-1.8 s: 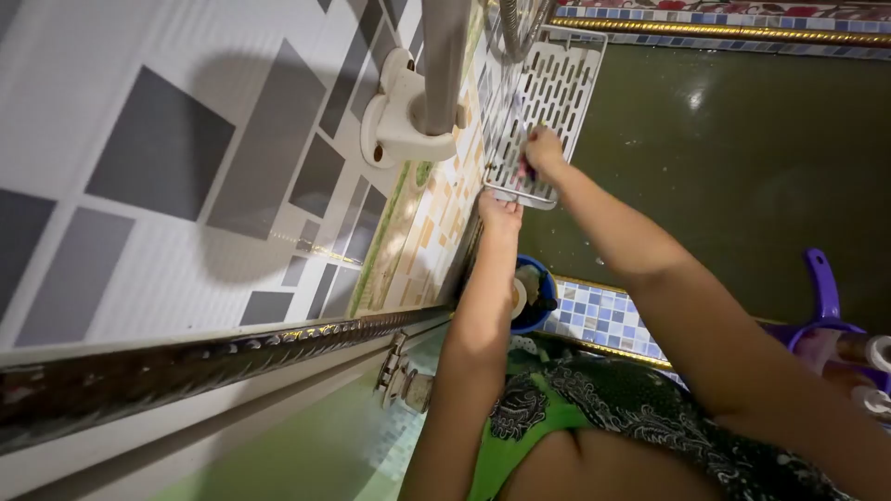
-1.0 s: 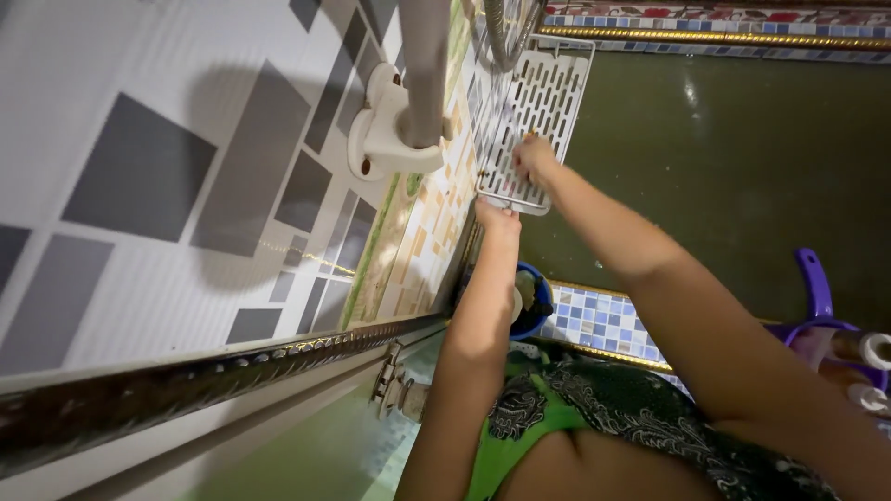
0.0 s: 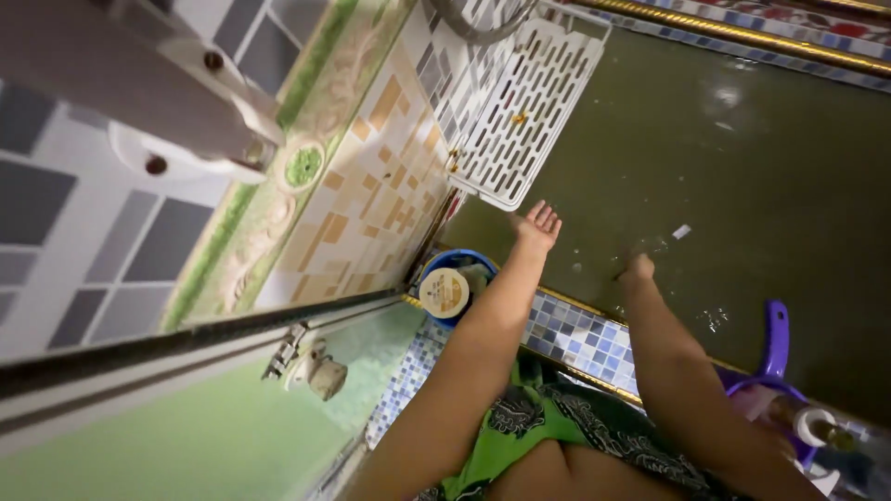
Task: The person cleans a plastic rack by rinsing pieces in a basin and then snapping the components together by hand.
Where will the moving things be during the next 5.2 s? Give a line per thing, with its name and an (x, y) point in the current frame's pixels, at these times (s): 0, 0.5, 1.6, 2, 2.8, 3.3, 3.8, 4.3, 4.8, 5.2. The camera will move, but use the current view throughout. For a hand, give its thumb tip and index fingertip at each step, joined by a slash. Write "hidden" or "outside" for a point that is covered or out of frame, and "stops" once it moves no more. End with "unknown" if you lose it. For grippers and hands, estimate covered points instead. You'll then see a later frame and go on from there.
clear toothbrush with purple bristles: (654, 249) (590, 102) (671, 201) (663, 156) (616, 134) (600, 117) (609, 92) (570, 105) (591, 70) (591, 75)
left hand: (509, 206)/(544, 199) (476, 164)/(490, 148) (463, 177)/(484, 171) (475, 156)/(477, 155) (480, 159)/(495, 150) (479, 160)/(492, 149) (481, 163)/(495, 154) (485, 160)/(495, 153) (491, 166)/(496, 162) (493, 164)/(499, 162)
right hand: (630, 224)/(629, 220) (567, 145)/(560, 132) (642, 198)/(639, 187) (615, 164)/(607, 159) (625, 163)/(617, 153) (610, 131)/(613, 128) (622, 108)/(621, 106) (591, 122)/(593, 120) (602, 85)/(609, 93) (603, 97)/(600, 91)

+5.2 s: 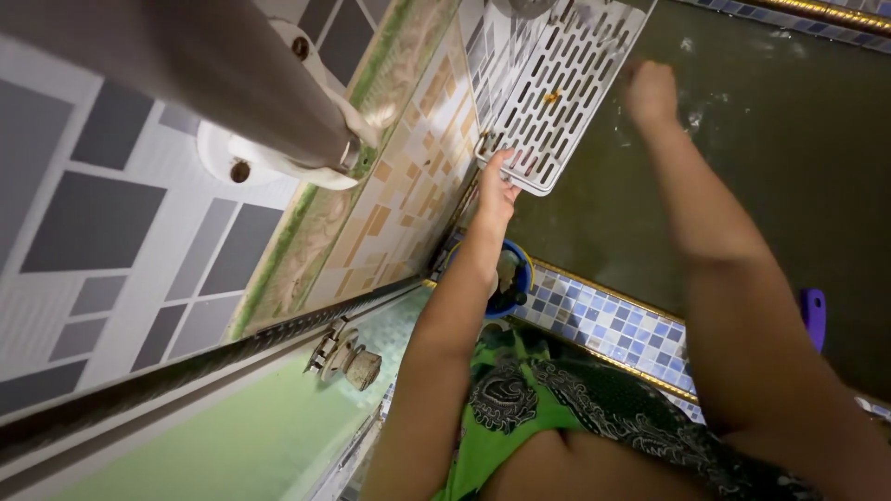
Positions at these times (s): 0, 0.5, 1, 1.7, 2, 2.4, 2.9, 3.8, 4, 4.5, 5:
clear toothbrush with purple bristles: (613, 53) (632, 98) (653, 74) (665, 73) (678, 75) (711, 85) (672, 73) (623, 90) (624, 97) (626, 80) (586, 173)
left hand: (507, 151)/(512, 148) (503, 148)/(511, 146) (500, 148)/(507, 143) (499, 148)/(506, 143) (500, 148)/(507, 144) (503, 147)/(509, 144) (501, 148)/(509, 145) (498, 144)/(508, 139) (499, 146)/(510, 142) (502, 148)/(511, 144) (506, 156)/(547, 155)
right hand: (625, 77)/(622, 71) (647, 107)/(657, 115) (675, 89)/(683, 93) (685, 89)/(691, 90) (695, 88)/(699, 89) (729, 100)/(737, 107) (688, 73)/(685, 86) (625, 107)/(612, 129) (625, 114)/(617, 130) (625, 106)/(627, 112) (602, 185)/(604, 199)

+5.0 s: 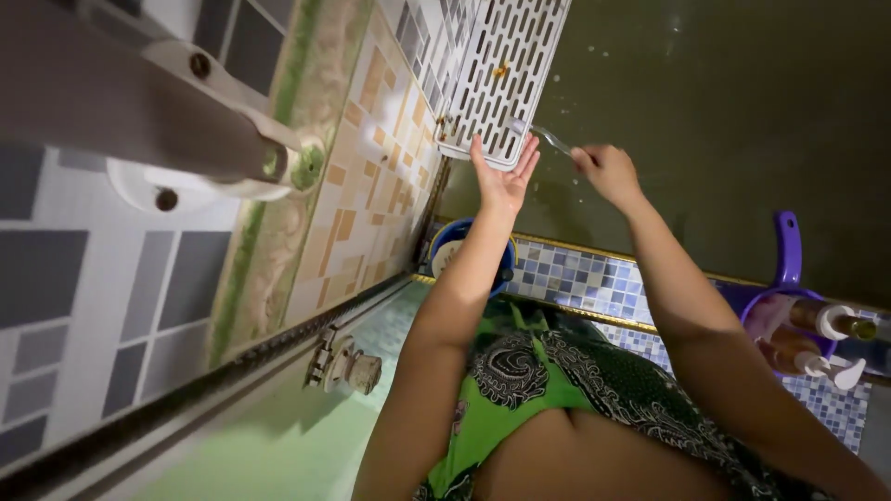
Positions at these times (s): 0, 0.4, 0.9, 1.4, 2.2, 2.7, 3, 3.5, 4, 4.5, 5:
clear toothbrush with purple bristles: (557, 143) (563, 158) (555, 152) (525, 179) (526, 187) (512, 191) (513, 190) (522, 200) (539, 199) (528, 192) (533, 191)
left hand: (473, 138)/(514, 131) (477, 138)/(511, 133) (443, 167)/(497, 144) (434, 177)/(483, 154) (437, 171)/(485, 153) (443, 173)/(487, 153) (445, 171)/(486, 154) (446, 168)/(482, 152) (451, 168)/(486, 151) stops
right hand: (574, 152)/(578, 167) (579, 170)/(583, 179) (568, 165)/(577, 167) (534, 183)/(541, 196) (533, 195)/(543, 206) (527, 214)/(529, 209) (528, 209)/(529, 204) (539, 227)/(537, 215) (558, 221)/(559, 214) (550, 211)/(538, 191) (553, 205)/(541, 185)

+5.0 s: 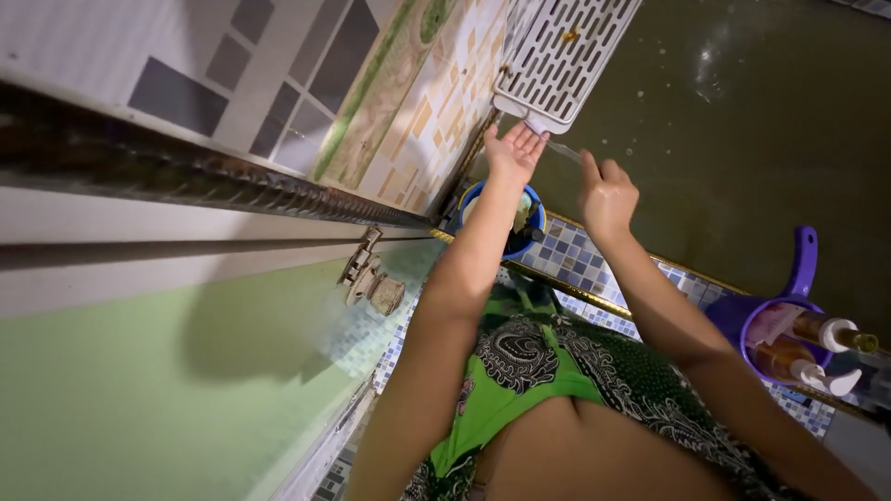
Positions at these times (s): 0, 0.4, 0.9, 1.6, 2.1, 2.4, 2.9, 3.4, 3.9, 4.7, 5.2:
clear toothbrush with purple bristles: (572, 154) (582, 160) (534, 138) (598, 164) (651, 46) (701, 47) (780, 137) (757, 39) outside outside outside
left hand: (491, 122)/(527, 118) (482, 119)/(510, 107) (495, 116)/(507, 106) (503, 102)/(530, 106) (544, 90)/(551, 89) (545, 88)/(549, 85) (539, 81)/(541, 71) (528, 75)/(539, 62) (526, 66)/(536, 56) (537, 76)/(541, 67) (536, 77)/(539, 63)
right hand: (590, 173)/(583, 149) (601, 180)/(596, 160) (539, 148)/(538, 150) (613, 179)/(616, 174) (670, 60)/(671, 60) (716, 69)/(721, 71) (766, 108)/(761, 106) (719, 46)/(712, 47) (720, 7)/outside outside outside

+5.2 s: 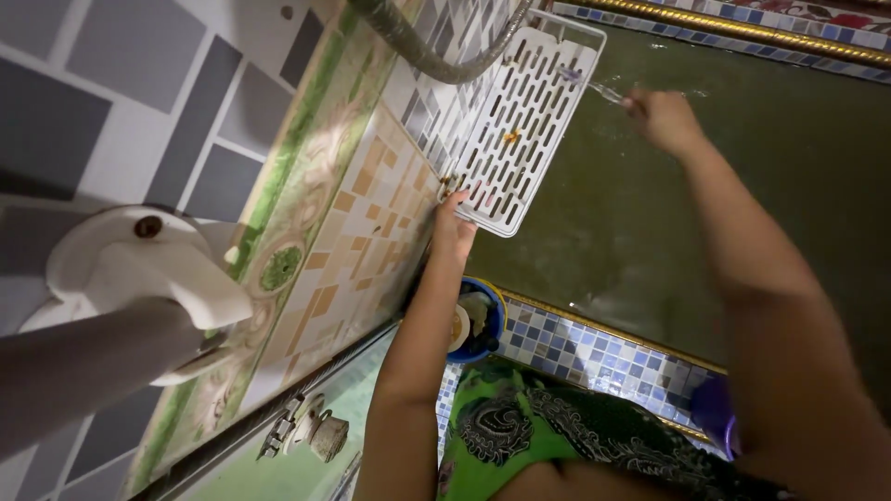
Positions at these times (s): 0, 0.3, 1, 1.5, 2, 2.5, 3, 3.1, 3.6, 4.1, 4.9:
clear toothbrush with purple bristles: (611, 95) (597, 109) (608, 65) (610, 61) (622, 64) (594, 67) (607, 78) (599, 73) (595, 70) (643, 217) (657, 82)
right hand: (626, 99)/(631, 98) (623, 111)/(622, 106) (624, 70)/(625, 72) (620, 75)/(620, 68) (636, 79)/(638, 77) (606, 78)/(602, 96) (612, 91)/(613, 103) (609, 82)/(609, 101) (609, 81)/(607, 101) (648, 197)/(646, 194) (672, 87)/(669, 99)

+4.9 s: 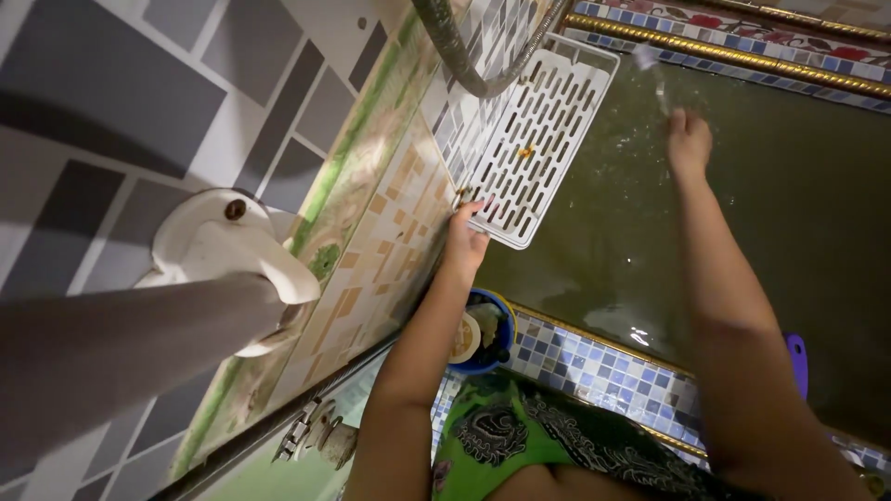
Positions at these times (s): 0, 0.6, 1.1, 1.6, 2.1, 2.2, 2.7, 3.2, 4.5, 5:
clear toothbrush with purple bristles: (663, 100) (618, 89) (635, 101) (632, 93) (616, 82) (618, 80) (629, 87) (624, 85) (610, 95) (615, 98)
left hand: (479, 204)/(486, 191) (482, 206)/(488, 196) (478, 204)/(485, 191) (480, 204)/(485, 189) (480, 203)/(487, 190) (480, 202)/(487, 190) (479, 201)/(487, 189) (479, 203)/(486, 190) (482, 209)/(490, 193) (530, 205)/(508, 180)
right hand: (678, 105)/(674, 117) (627, 97)/(632, 100) (664, 109)/(662, 107) (641, 102)/(643, 101) (628, 91)/(634, 94) (630, 90)/(635, 92) (644, 100)/(645, 97) (640, 96)/(643, 96) (613, 106)/(619, 113) (627, 106)/(625, 117)

